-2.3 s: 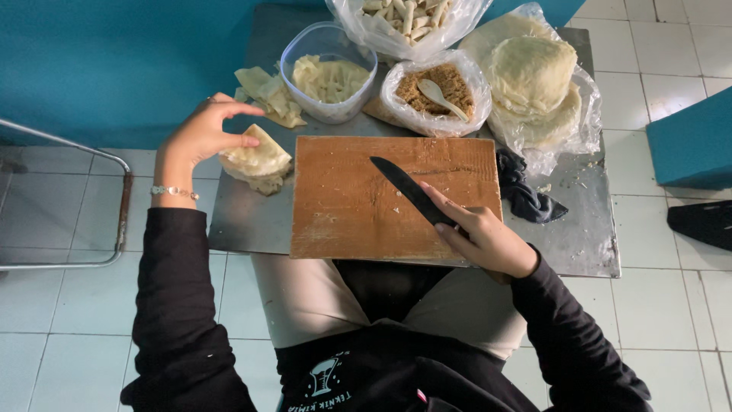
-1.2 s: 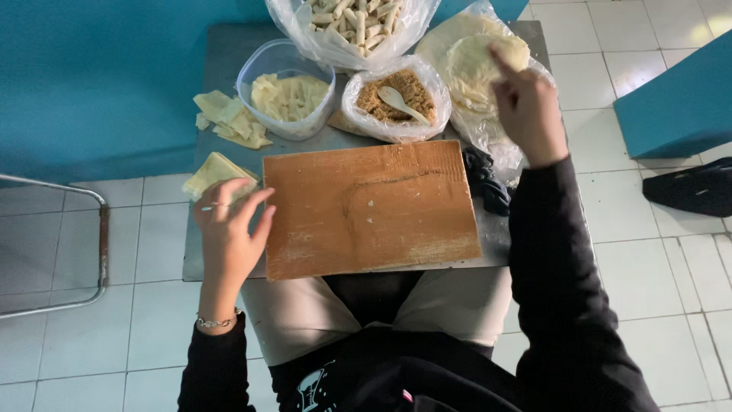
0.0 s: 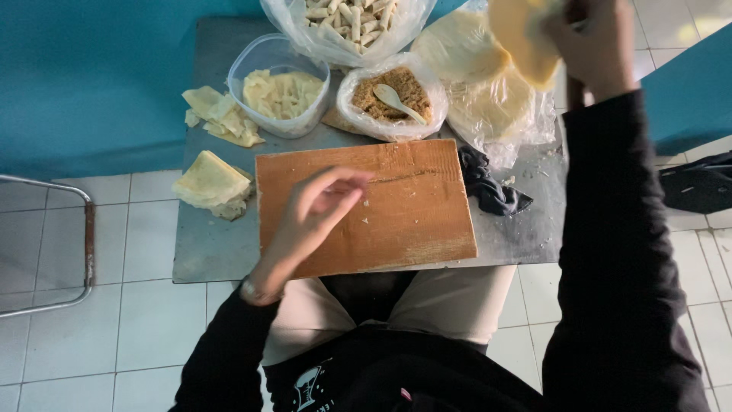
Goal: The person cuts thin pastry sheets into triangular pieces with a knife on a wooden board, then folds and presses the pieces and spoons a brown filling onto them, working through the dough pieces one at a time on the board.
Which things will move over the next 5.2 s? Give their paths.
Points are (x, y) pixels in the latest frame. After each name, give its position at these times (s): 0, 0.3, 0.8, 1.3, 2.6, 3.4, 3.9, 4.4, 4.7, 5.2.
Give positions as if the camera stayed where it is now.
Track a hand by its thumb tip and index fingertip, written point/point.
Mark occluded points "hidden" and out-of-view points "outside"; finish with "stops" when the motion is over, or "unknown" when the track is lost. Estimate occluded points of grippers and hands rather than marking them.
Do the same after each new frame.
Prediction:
knife with wooden handle: (575, 78) (497, 153) (434, 179) (383, 200) (383, 200) (383, 200) (383, 200) (387, 198) (485, 31) (487, 12)
stack of round pastry sheets: (524, 34) (434, 165) (337, 174) (539, 151) (492, 79) (491, 93) stops
clear plastic pastry bag: (498, 103) (498, 103) (498, 103) (501, 78) (489, 75) (502, 106) stops
thin stack of pastry triangles: (212, 179) (212, 179) (212, 179) (212, 179) (212, 179) (212, 179) (225, 170) (220, 166) (223, 166) (227, 165)
left hand: (357, 190)/(370, 175) (381, 150)/(421, 134) (322, 205)/(306, 165) (510, 94)/(478, 105) (554, 111)/(555, 91) (222, 155)/(211, 143) (229, 181)/(218, 147) (206, 163)/(205, 152) (207, 177)/(216, 156) (213, 174)/(215, 160)
right hand: (553, 24)/(554, 23) (478, 153)/(473, 135) (387, 197)/(382, 170) (537, 167)/(541, 141) (541, 67)/(533, 65) (545, 119)/(551, 107) (505, 162)/(500, 132) (412, 192)/(395, 172) (485, 64)/(487, 51) (491, 19)/(510, 5)

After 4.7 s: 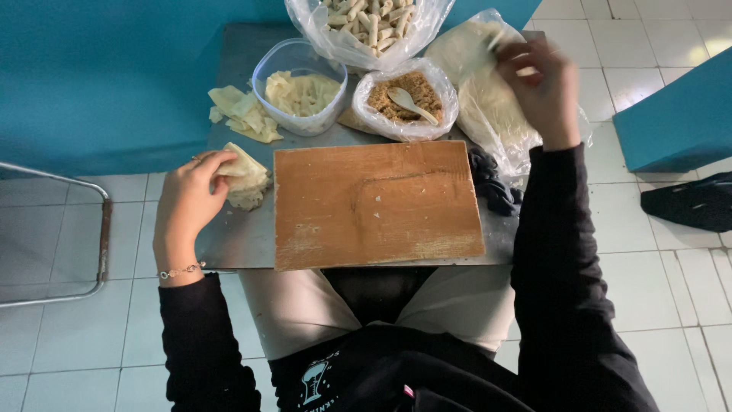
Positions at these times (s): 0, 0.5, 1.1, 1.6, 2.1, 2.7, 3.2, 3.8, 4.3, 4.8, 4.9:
knife with wooden handle: (495, 44) (498, 27) (490, 17) (240, 76) (249, 55) (251, 80) stops
thin stack of pastry triangles: (240, 164) (243, 163) (246, 167) (240, 169) (240, 169) (240, 169) (240, 166) (319, 166) (362, 187) (368, 194) (369, 195)
left hand: (222, 176)/(233, 156) (229, 173)/(231, 160) (245, 179)/(240, 165) (267, 93)/(266, 80) (258, 53)/(243, 55) (236, 54)/(230, 34) (237, 171)/(237, 155) (308, 173)/(300, 158) (342, 204)/(360, 197) (364, 221)/(381, 216) (366, 222)/(381, 221)
right hand: (495, 75)/(497, 63) (502, 34)/(521, 21) (509, 42)/(525, 10) (288, 151)/(270, 86) (345, 120)/(337, 53) (373, 121)/(367, 118) (361, 152)/(357, 145) (338, 184)/(338, 159) (408, 193)/(386, 188) (384, 214)/(384, 199) (384, 210)/(383, 199)

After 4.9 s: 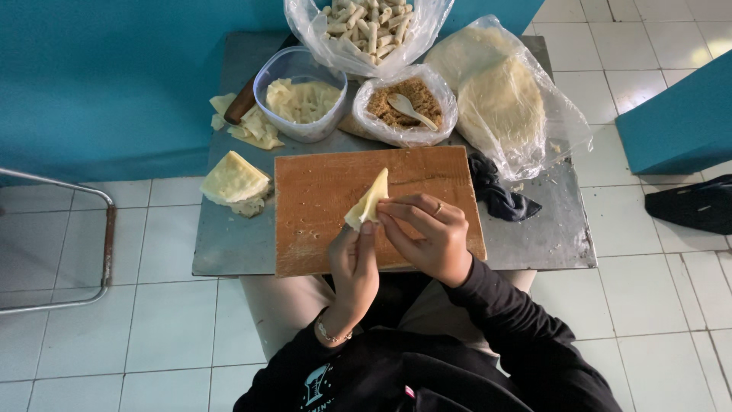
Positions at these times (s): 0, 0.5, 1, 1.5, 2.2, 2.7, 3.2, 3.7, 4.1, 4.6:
thin stack of pastry triangles: (368, 201) (366, 201) (361, 208) (349, 213) (323, 216) (345, 209) (368, 214) (355, 226) (334, 212) (347, 213)
single pastry triangle: hidden hidden hidden (384, 201) (438, 196) (420, 208) (431, 205) stops
single pastry triangle: hidden hidden hidden hidden hidden hidden hidden (384, 219) (411, 174) (379, 186)
left hand: (368, 227)/(382, 226) (366, 225)/(377, 233) (359, 223)/(365, 232) (340, 221)/(354, 220) (304, 219)/(322, 208) (334, 230)/(344, 220) (366, 238)/(378, 243) (361, 236)/(365, 245) (328, 231)/(336, 225) (350, 238)/(358, 236)
right hand: (386, 216)/(384, 205) (380, 220)/(378, 207) (392, 205)/(388, 199) (417, 183)/(411, 185) (459, 189)/(442, 174) (422, 229)/(418, 219) (378, 237)/(382, 220) (398, 216)/(397, 213) (409, 186)/(410, 176) (363, 243)/(364, 216)

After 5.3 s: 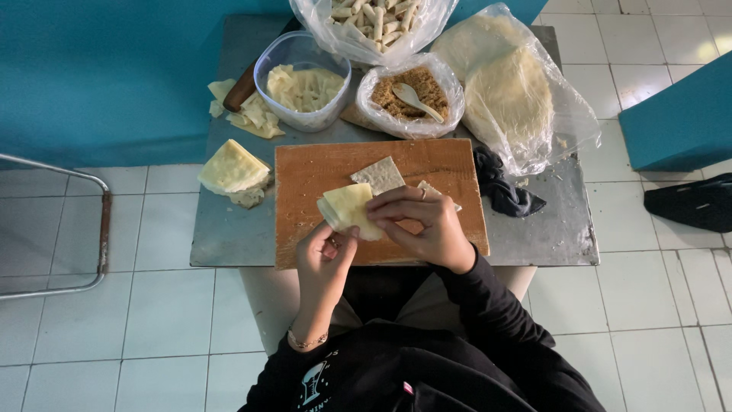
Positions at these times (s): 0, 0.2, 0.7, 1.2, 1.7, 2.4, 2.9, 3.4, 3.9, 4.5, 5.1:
thin stack of pastry triangles: (349, 209) (348, 207) (350, 213) (354, 228) (350, 224) (350, 220) (353, 223) (353, 221) (358, 223) (363, 228) (362, 233)
left hand: (358, 232)/(359, 228) (361, 235)/(361, 226) (362, 240)/(344, 200) (362, 244)/(329, 191) (363, 253)/(371, 245) (361, 247)/(319, 200) (355, 246)/(323, 210) (362, 247)/(355, 237) (369, 246)/(360, 236) (372, 254)/(365, 240) (369, 255)/(361, 249)
right hand: (380, 226)/(372, 216) (374, 239)/(373, 218) (376, 239)/(370, 225) (377, 236)/(376, 225) (374, 244)/(375, 231) (370, 240)/(373, 232) (370, 250)/(381, 232) (377, 244)/(376, 233) (384, 242)/(383, 233) (383, 241)/(388, 237) (382, 248)/(384, 240)

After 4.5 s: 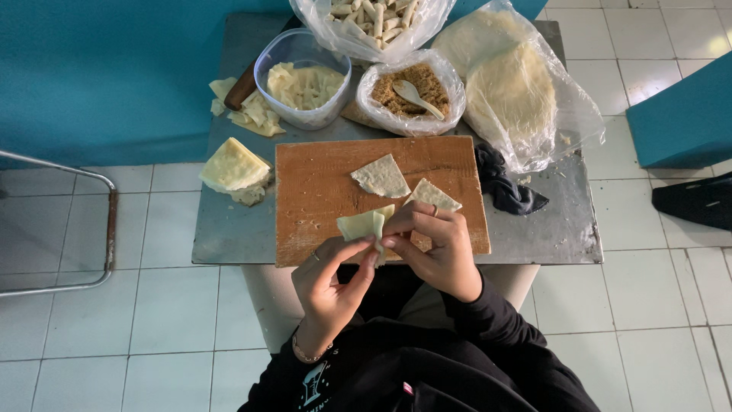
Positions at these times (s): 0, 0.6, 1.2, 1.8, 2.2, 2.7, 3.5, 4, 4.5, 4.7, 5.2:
left hand: (373, 252)/(366, 238) (371, 253)/(363, 247) (371, 251)/(362, 239) (363, 245)/(358, 242) (364, 249)/(360, 246) (363, 240)/(355, 234) (362, 237)/(362, 238) (370, 238)/(364, 237) (351, 239)/(350, 238) (359, 242)/(354, 238) (352, 243)/(347, 241)
right hand: (384, 239)/(389, 234) (384, 246)/(386, 238) (391, 243)/(389, 239) (376, 252)/(380, 243) (381, 254)/(381, 245) (367, 245)/(380, 234) (378, 242)/(382, 237) stops

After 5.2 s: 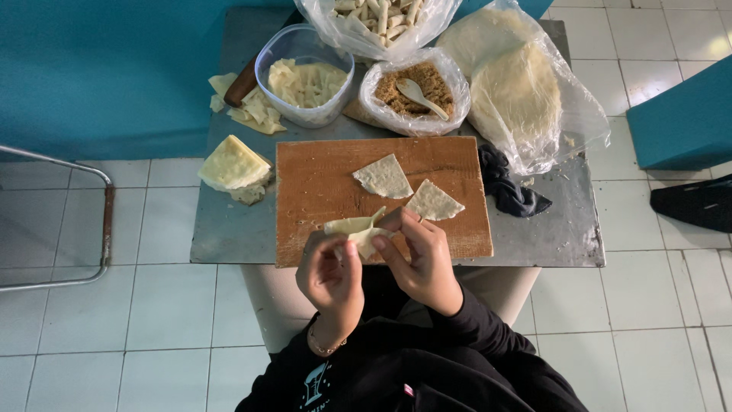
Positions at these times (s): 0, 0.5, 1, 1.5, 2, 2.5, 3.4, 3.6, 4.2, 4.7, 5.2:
left hand: (352, 242)/(347, 240) (358, 234)/(347, 230) (346, 233)/(337, 231) (348, 245)/(333, 244) (338, 246)/(320, 219) (347, 228)/(341, 223) (322, 225)/(312, 231) (326, 223)/(318, 227) (368, 233)/(360, 227) (353, 231)/(349, 232) (368, 233)/(343, 216)
right hand: (375, 240)/(381, 236) (380, 236)/(381, 230) (388, 226)/(380, 225) (374, 223)/(382, 230) (388, 221)/(397, 214) (383, 218)/(390, 207) (381, 220)/(395, 208) (380, 219)/(382, 201) (374, 225)/(372, 215) (395, 207)/(392, 196) (376, 228)/(379, 213)

